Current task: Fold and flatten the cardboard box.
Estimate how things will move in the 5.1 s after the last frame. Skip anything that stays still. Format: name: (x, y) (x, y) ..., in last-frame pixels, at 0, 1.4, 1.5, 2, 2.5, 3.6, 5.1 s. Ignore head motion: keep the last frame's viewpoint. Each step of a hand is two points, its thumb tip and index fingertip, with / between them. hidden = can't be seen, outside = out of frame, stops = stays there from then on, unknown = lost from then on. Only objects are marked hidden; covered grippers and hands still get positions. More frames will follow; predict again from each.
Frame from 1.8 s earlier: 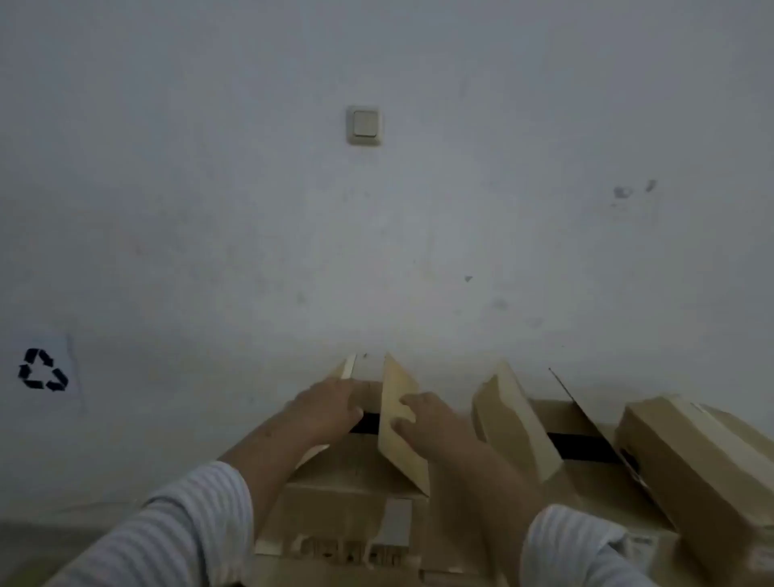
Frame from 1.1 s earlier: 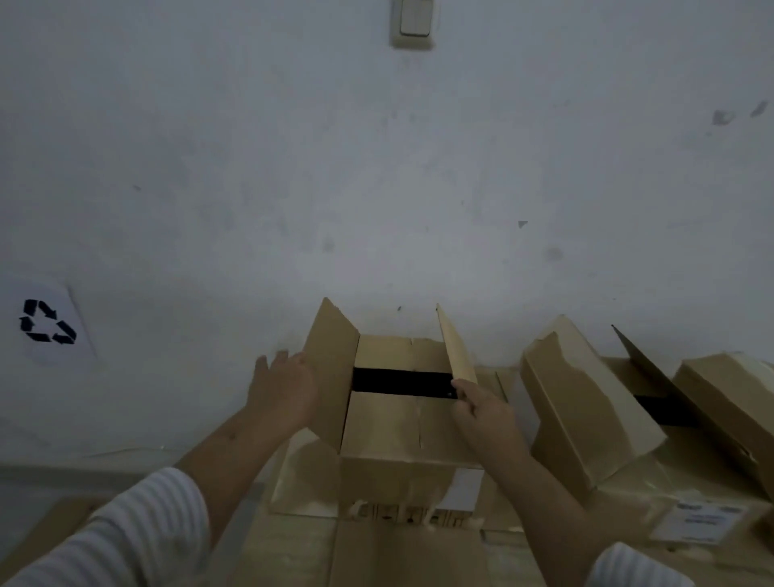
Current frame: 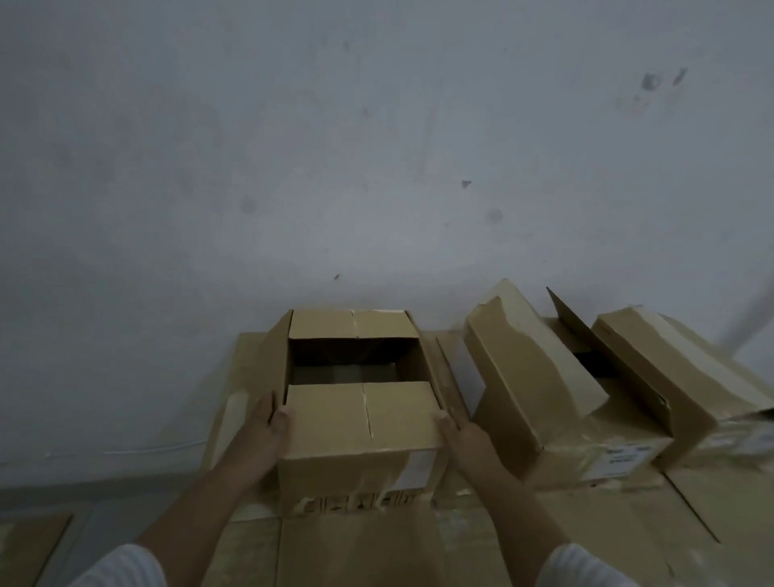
brown cardboard box with torn tape marks and square white label: (359, 411) (350, 422) (351, 421) (360, 413) (353, 406) (343, 409) (399, 445)
left hand: (287, 401)/(274, 386) (290, 419)/(267, 397) (290, 419)/(269, 393) (296, 368)/(293, 346) (290, 366)/(282, 340) (188, 380)/(196, 385) (386, 377)/(361, 363)
right hand: (439, 409)/(443, 422) (394, 469)/(399, 459) (393, 468)/(397, 458) (387, 353)/(387, 320) (391, 317)/(385, 316) (459, 390)/(470, 401) (451, 440)/(422, 424)

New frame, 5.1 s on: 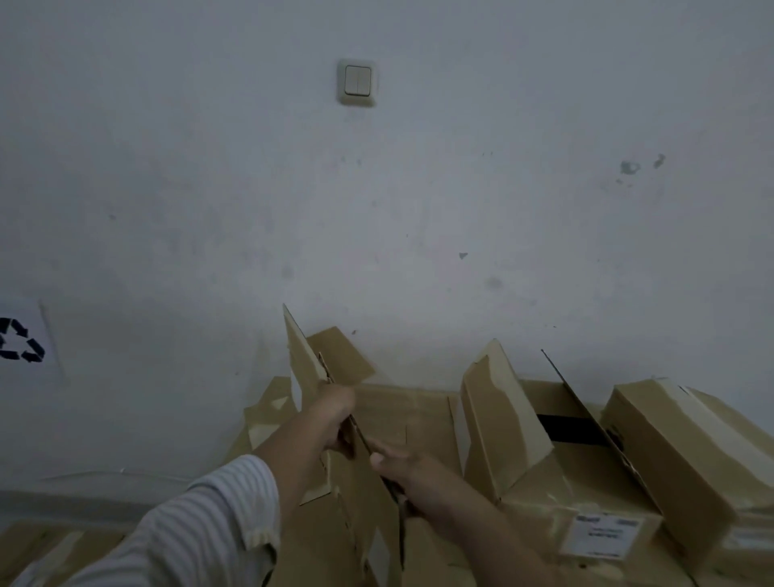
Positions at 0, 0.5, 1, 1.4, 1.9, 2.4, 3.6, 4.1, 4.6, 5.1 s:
brown cardboard box with torn tape marks and square white label: (345, 460) (367, 405) (284, 504) (289, 507) (316, 476) (309, 469) (302, 505) (304, 508) (290, 516) (250, 520)
left hand: (349, 405)/(337, 394) (335, 369)/(344, 344) (231, 464)/(244, 432) (226, 475)/(213, 442) (308, 435)/(301, 416) (311, 427)/(300, 411) (280, 534)/(272, 511) (220, 513)/(191, 529) (189, 509)/(167, 537) (137, 506)/(114, 522)
right hand: (374, 452)/(356, 437) (366, 386)/(369, 373) (245, 483)/(259, 476) (254, 502)/(266, 498) (332, 434)/(340, 423) (329, 422)/(343, 410) (300, 550)/(321, 544) (386, 519)/(407, 503) (384, 515)/(402, 528) (356, 505)/(383, 513)

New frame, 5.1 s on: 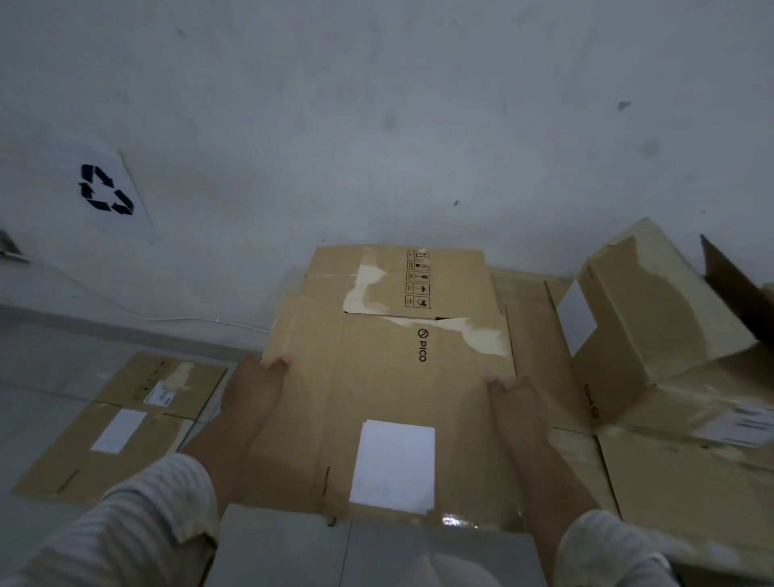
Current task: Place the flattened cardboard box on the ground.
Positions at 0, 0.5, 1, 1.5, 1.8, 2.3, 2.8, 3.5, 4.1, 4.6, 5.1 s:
brown cardboard box with torn tape marks and square white label: (389, 375) (329, 373) (99, 340) (49, 314) (27, 304) (15, 323) (70, 397) (115, 431) (127, 433) (126, 431) (129, 418)
left hand: (285, 353)/(262, 363) (184, 368)/(167, 380) outside outside outside outside (5, 386)/outside (57, 431)/(66, 428) (58, 451)/(56, 452) (58, 450)/(54, 437) (72, 439)/(76, 425)
right hand: (494, 374)/(514, 383) (451, 361)/(470, 371) (211, 331)/(245, 347) (126, 306)/(155, 319) (98, 298)/(130, 305) (59, 335)/(70, 342) (110, 406)/(118, 410) (146, 444)/(160, 435) (149, 474)/(175, 465) (146, 474)/(171, 463) (129, 451)/(149, 436)

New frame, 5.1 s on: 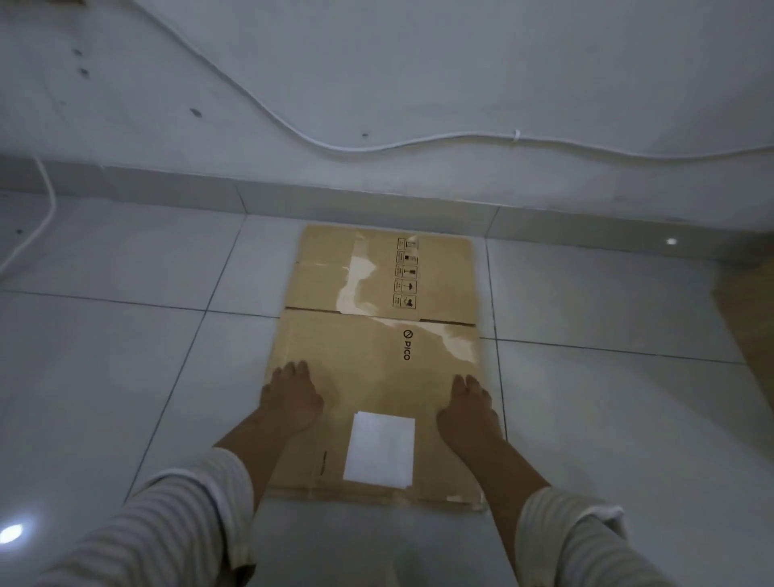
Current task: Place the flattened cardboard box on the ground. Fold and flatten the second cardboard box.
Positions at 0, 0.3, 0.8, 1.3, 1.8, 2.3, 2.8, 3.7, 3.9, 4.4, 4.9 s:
left hand: (315, 391)/(298, 364) (365, 319)/(351, 264) unknown
right hand: (449, 405)/(459, 373) (475, 295)/(476, 244) unknown

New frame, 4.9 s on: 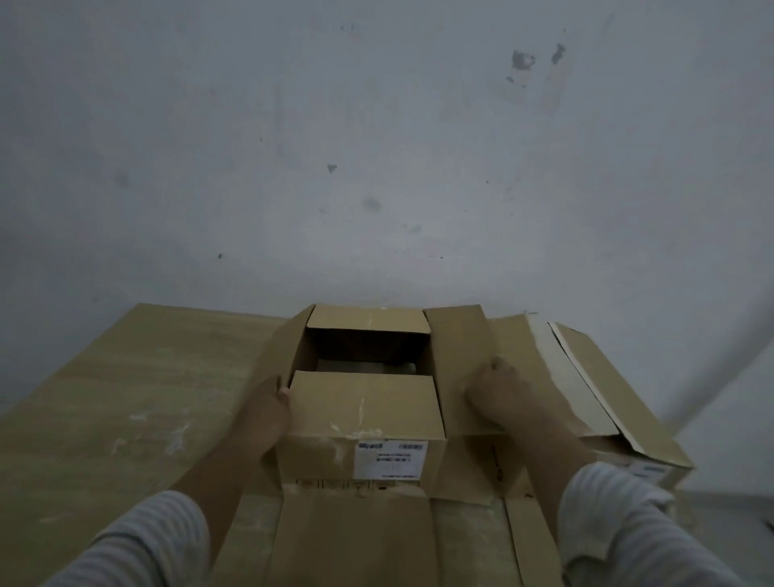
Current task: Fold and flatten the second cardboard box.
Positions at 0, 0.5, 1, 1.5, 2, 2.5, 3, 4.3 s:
brown cardboard box with pale-edged flap and long white label: (365, 405) (364, 409) (365, 402) (359, 410) (366, 420) (368, 424) (359, 430) (371, 409)
left hand: (283, 382)/(275, 374) (282, 385)/(276, 379) (286, 398)/(280, 387) (287, 413)/(274, 391) (305, 354)/(301, 332) (301, 355)/(299, 332) (303, 352)/(296, 330) (308, 338)/(312, 355)
right hand: (469, 378)/(489, 374) (437, 388)/(434, 399) (427, 361)/(424, 385) (387, 463)/(394, 455) (383, 390)/(386, 387) (404, 330)/(410, 304) (407, 319)/(411, 320) (454, 358)/(446, 363)

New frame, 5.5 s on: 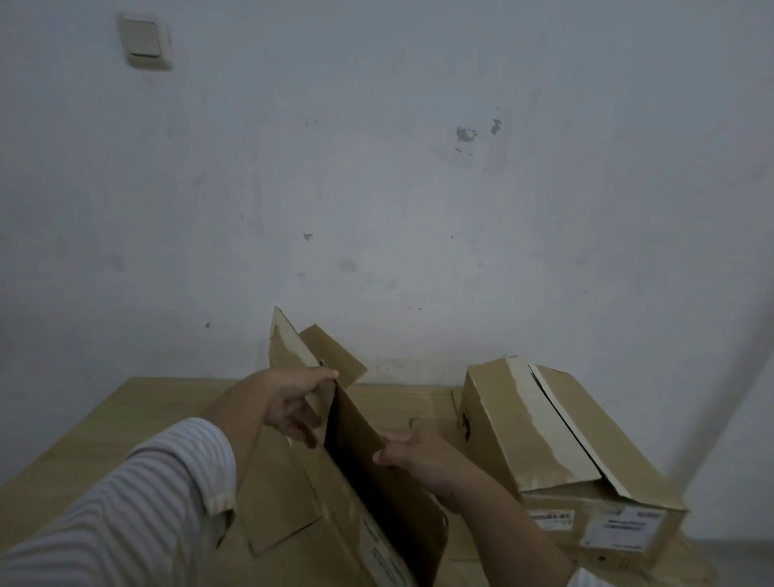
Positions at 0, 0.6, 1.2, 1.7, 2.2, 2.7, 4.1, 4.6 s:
brown cardboard box with pale-edged flap and long white label: (357, 472) (356, 481) (237, 472) (171, 538) (209, 524) (211, 506) (198, 550) (194, 555)
left hand: (341, 370)/(318, 386) (330, 397)/(340, 396) (181, 410)/(198, 389) (65, 535)/(89, 521) (185, 473)/(179, 448) (214, 444)/(203, 432) outside/(164, 583) outside
right hand: (372, 452)/(380, 431) (357, 434)/(349, 437) (221, 397)/(252, 345) (116, 529)/(137, 509) (219, 465)/(229, 448) (233, 441)/(253, 424) (205, 581)/(230, 575) (301, 554)/(332, 523)

